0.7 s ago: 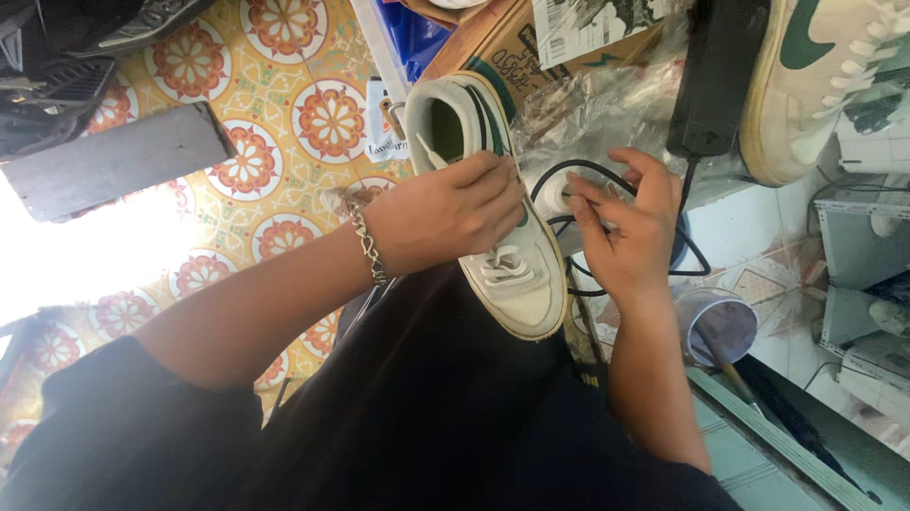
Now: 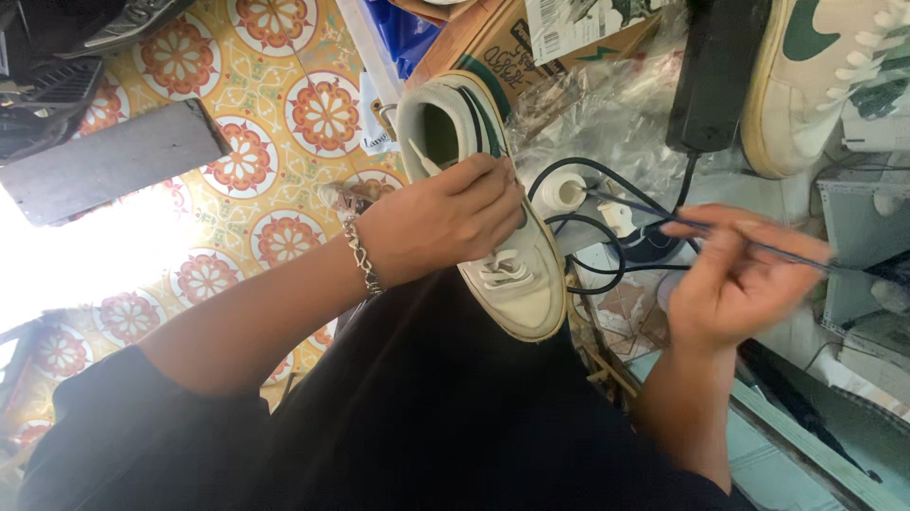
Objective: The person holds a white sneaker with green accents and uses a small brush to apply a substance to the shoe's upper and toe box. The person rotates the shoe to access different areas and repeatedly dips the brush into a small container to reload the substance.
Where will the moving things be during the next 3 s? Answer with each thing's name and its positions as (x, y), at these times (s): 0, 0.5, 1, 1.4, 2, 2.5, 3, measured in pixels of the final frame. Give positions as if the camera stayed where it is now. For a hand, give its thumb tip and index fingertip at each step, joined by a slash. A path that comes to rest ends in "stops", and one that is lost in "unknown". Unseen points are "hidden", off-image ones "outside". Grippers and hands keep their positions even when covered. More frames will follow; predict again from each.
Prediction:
white sneaker with green accents: (486, 206) (489, 211) (502, 213) (491, 213) (508, 206) (491, 218) (489, 208)
small blue-handled brush: (704, 229) (719, 274) (738, 320) (686, 287) (733, 329) (702, 302) (637, 280)
left hand: (513, 205)/(507, 195) (500, 215)/(518, 205) (513, 219)/(538, 204) (514, 205)/(516, 201) (532, 214)/(534, 214) (510, 213)/(506, 209) (504, 201)/(492, 204)
right hand: (733, 220)/(757, 231) (701, 254)/(730, 266) (726, 302)/(743, 316) (712, 284)/(709, 305) (715, 310)/(733, 322) (759, 344)/(762, 360) (667, 305)/(689, 330)

